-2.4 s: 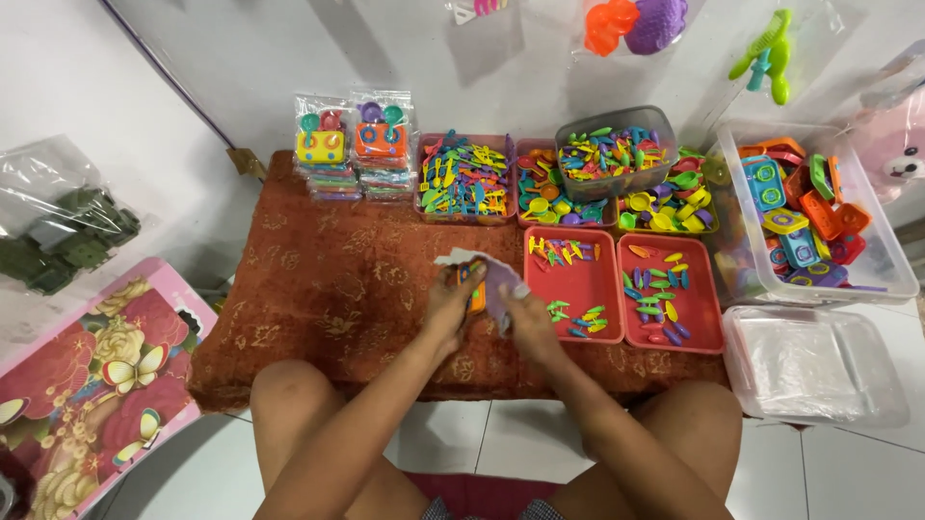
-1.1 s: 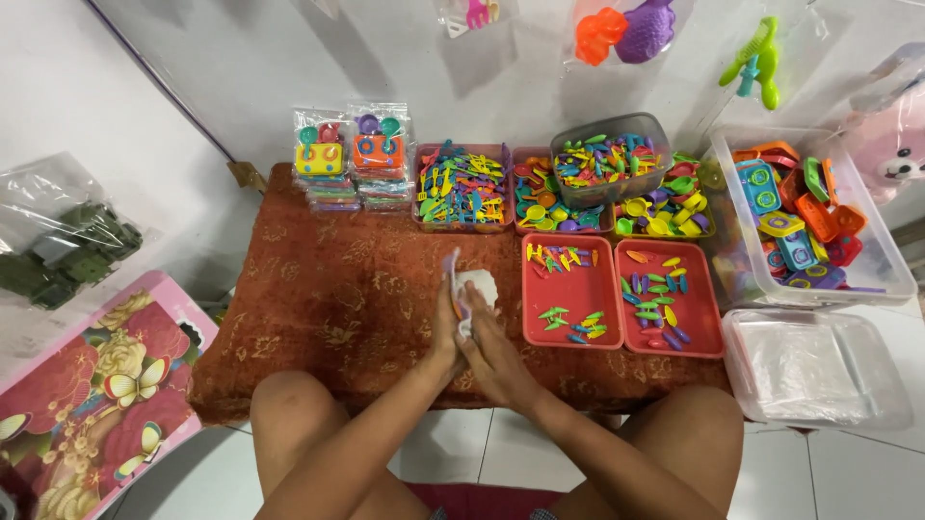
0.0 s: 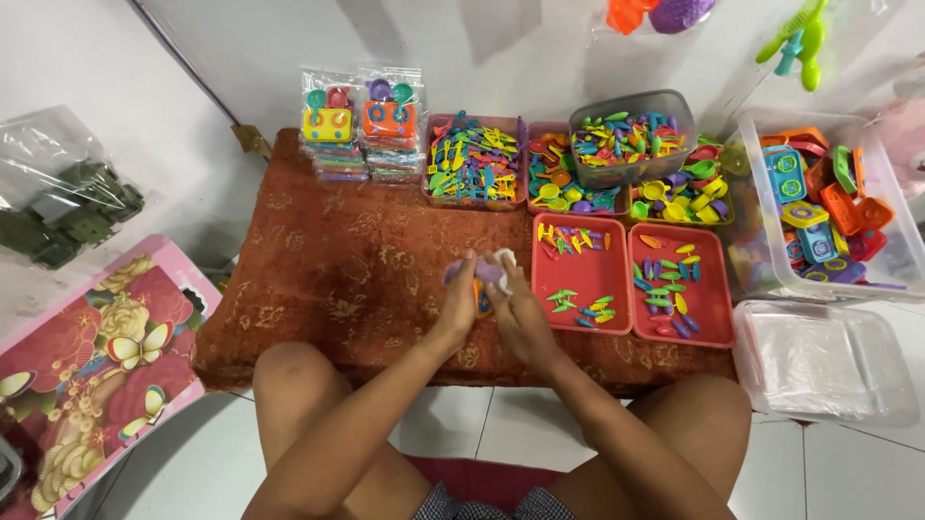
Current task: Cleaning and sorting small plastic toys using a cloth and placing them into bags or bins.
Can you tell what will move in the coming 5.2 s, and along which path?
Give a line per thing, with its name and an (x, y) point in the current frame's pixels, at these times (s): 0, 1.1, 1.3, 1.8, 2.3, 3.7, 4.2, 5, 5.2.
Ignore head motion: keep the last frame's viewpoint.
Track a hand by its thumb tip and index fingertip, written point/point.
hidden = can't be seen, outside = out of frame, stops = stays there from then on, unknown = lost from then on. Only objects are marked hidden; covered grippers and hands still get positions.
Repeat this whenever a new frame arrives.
orange toy stove: (481, 298) (455, 293) (451, 292) (449, 290) hidden hidden hidden (456, 294) (451, 288)
white and purple cloth: (488, 272) (476, 280) (480, 280) (478, 276) (475, 282) (471, 283) (471, 282) (485, 269) (475, 273)
left hand: (469, 253)/(484, 275) (428, 244)/(443, 258) (425, 240)/(439, 252) (423, 241)/(433, 253) (419, 242)/(436, 257) (420, 238)/(432, 251) (414, 248)/(459, 256) (419, 250)/(459, 268) (407, 251)/(456, 262)
right hand: (488, 286)/(498, 254) (479, 336)/(450, 280) (485, 321)/(460, 270) (486, 327)/(456, 274) (465, 323)/(448, 275) (487, 343)/(450, 293) (490, 346)/(452, 297) (481, 310)/(470, 267) (479, 318)/(469, 278)

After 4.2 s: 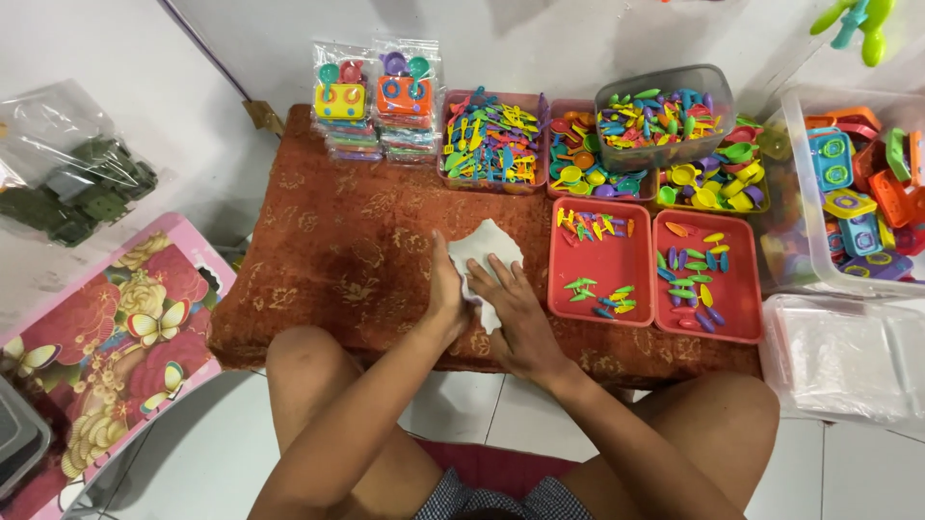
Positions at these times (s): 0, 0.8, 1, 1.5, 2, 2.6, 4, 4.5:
orange toy stove: hidden (470, 274) (464, 267) (459, 267) (480, 274) (475, 275) (477, 242) (487, 287)
white and purple cloth: (486, 263) (500, 249) (490, 253) (483, 249) (496, 251) (495, 252) (497, 261) (503, 259)
left hand: (427, 225)/(474, 234) (432, 228)/(474, 247) (420, 229)/(471, 241) (433, 222)/(464, 239) (446, 230)/(482, 249) (446, 227)/(467, 236) (466, 215)/(487, 240) (464, 224)/(484, 240)
right hand: (504, 329)/(466, 278) (496, 291)/(484, 247) (493, 300)/(484, 258) (510, 313)/(477, 260) (507, 280)/(494, 255) (495, 293)/(486, 251) (495, 291)/(489, 256) (501, 281)/(485, 253)

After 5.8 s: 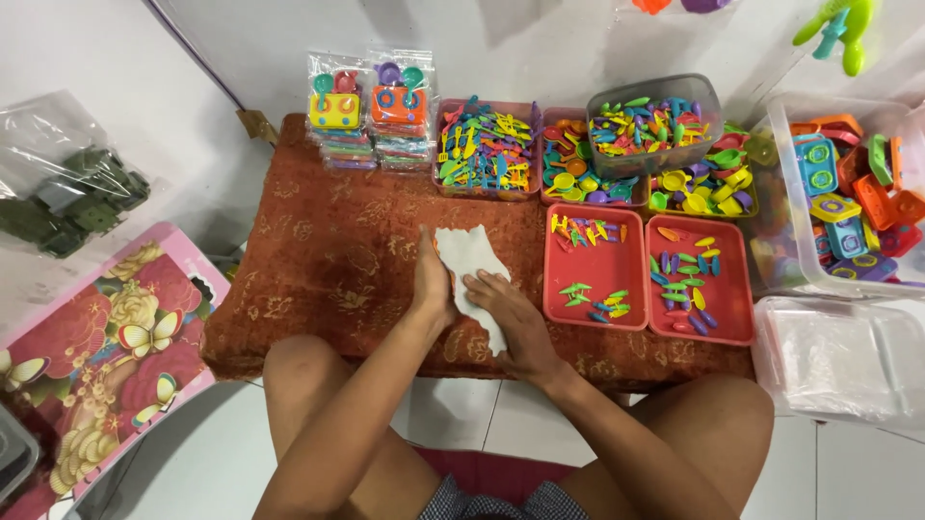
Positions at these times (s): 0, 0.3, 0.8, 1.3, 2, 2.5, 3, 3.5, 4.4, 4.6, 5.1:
orange toy stove: hidden hidden hidden (480, 301) (485, 312) (483, 307) (457, 281) (463, 287) (474, 300) (479, 287) hidden
white and purple cloth: (473, 274) (478, 274) (480, 272) (481, 268) (487, 281) (488, 277) (483, 272) (465, 274) (480, 269) (500, 274) (476, 274)
left hand: (417, 221)/(448, 230) (432, 219)/(457, 236) (426, 228)/(453, 245) (454, 238)/(479, 257) (459, 239)/(475, 254) (451, 230)/(460, 242) (415, 226)/(437, 239) (426, 243)/(459, 243) (450, 231)/(461, 241) (457, 230)/(480, 241) (432, 210)/(472, 225)
right hand: (490, 359)/(466, 290) (490, 357)/(462, 286) (493, 345)/(464, 286) (491, 304)/(474, 269) (518, 325)/(474, 277) (509, 311)/(475, 277) (500, 310)/(474, 285) (469, 344)/(455, 302) (502, 313)/(466, 261) (517, 296)/(483, 249) (485, 343)/(460, 277)

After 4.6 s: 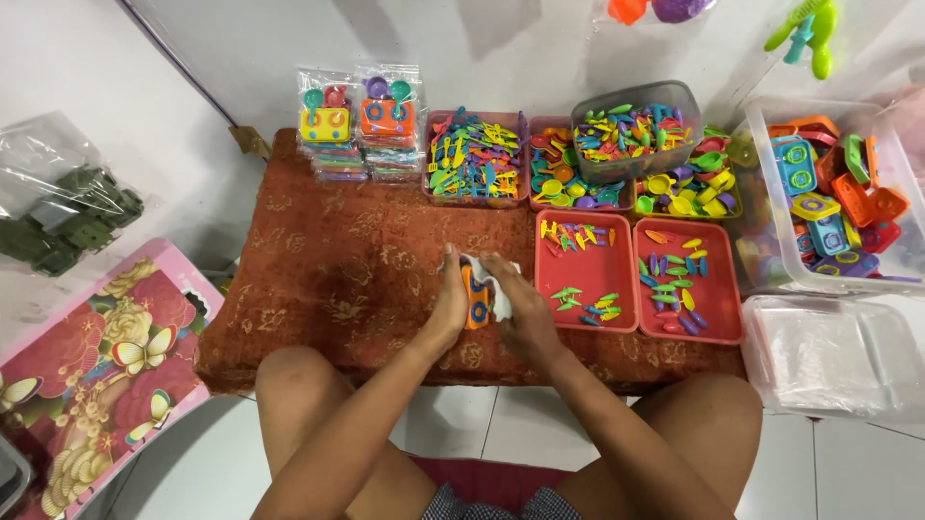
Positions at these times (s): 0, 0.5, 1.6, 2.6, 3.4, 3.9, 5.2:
orange toy stove: (476, 298) hidden (474, 307) (506, 279) (491, 292) (482, 296) hidden
white and purple cloth: (496, 285) (472, 285) (487, 279) (536, 277) (500, 275) (497, 270) (487, 278)
left hand: (453, 242)/(476, 253) (429, 222)/(468, 237) (457, 232)/(466, 249) (521, 290)/(515, 247) (483, 257)/(490, 259) (469, 245)/(477, 250) (448, 236)/(452, 247)
right hand: (513, 306)/(479, 261) (482, 353)/(456, 288) (474, 319)/(469, 284) (521, 267)/(528, 254) (498, 285)/(491, 258) (486, 289)/(476, 260) (471, 314)/(462, 277)

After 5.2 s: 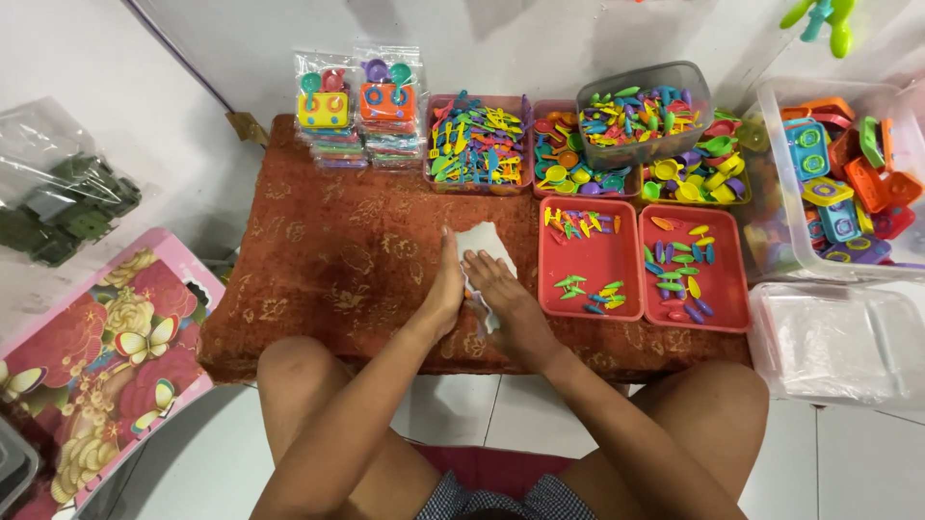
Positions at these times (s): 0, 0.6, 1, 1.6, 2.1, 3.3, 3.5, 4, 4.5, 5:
orange toy stove: hidden (474, 289) (476, 289) (476, 294) (472, 290) (445, 279) (442, 278) (460, 280) (470, 272) (471, 291)
white and purple cloth: (484, 263) (492, 263) (496, 257) (497, 262) (492, 258) (465, 268) (466, 268) (478, 261) stops
left hand: (444, 220)/(449, 233) (456, 230)/(463, 237) (457, 223)/(462, 229) (456, 231)/(475, 236) (434, 229)/(487, 248) (406, 225)/(438, 236) (397, 226)/(442, 239) (415, 224)/(462, 249) (434, 230)/(472, 235) (440, 226)/(464, 233)
right hand: (469, 300)/(459, 262) (483, 281)/(471, 252) (486, 283)/(473, 254) (483, 280)/(474, 250) (483, 278)/(476, 246) (467, 305)/(450, 285) (475, 298)/(457, 280) (476, 288)/(462, 264) (489, 278)/(480, 252) (476, 289)/(463, 263)

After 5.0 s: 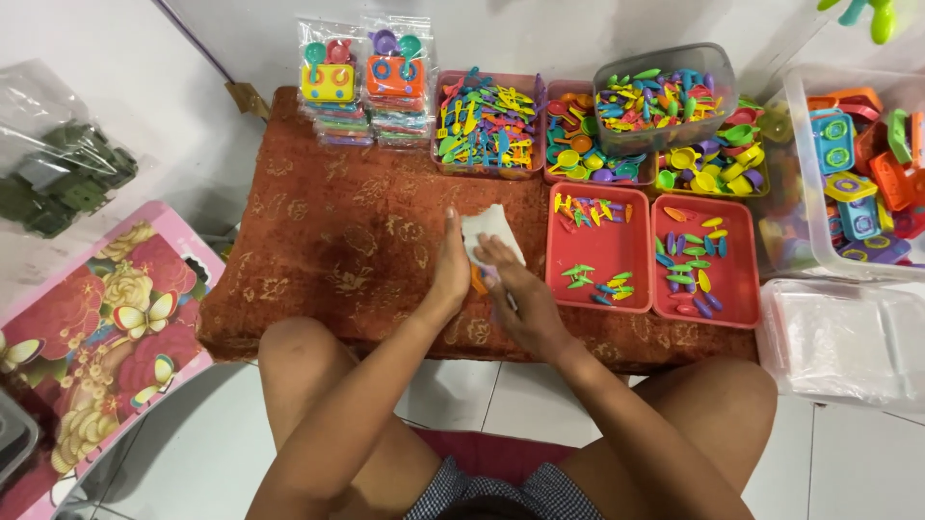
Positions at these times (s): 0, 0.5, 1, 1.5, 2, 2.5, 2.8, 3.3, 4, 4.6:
orange toy stove: (478, 277) (499, 251) (516, 239) (508, 274) (493, 410) (495, 423) (504, 439) (494, 423) (478, 402) (499, 411)
white and purple cloth: (491, 244) (514, 258) (532, 241) (582, 240) (549, 424) (534, 448) (524, 458) (527, 441) (526, 429) (511, 426)
left hand: (448, 209)/(472, 217) (495, 216)/(500, 241) (508, 231)/(521, 231) (524, 270)/(520, 250) (471, 401)/(487, 376) (524, 439)/(508, 397) (516, 457)/(531, 423) (506, 421)/(515, 393) (503, 423)/(482, 373) (489, 399)/(514, 400)
right hand: (484, 276)/(471, 248) (527, 248)/(527, 234) (540, 234)/(542, 229) (593, 233)/(597, 238) (565, 411)/(574, 427) (529, 434)/(538, 419) (520, 452)/(528, 394) (530, 422)/(538, 434) (516, 420)/(528, 401) (511, 424)/(501, 421)

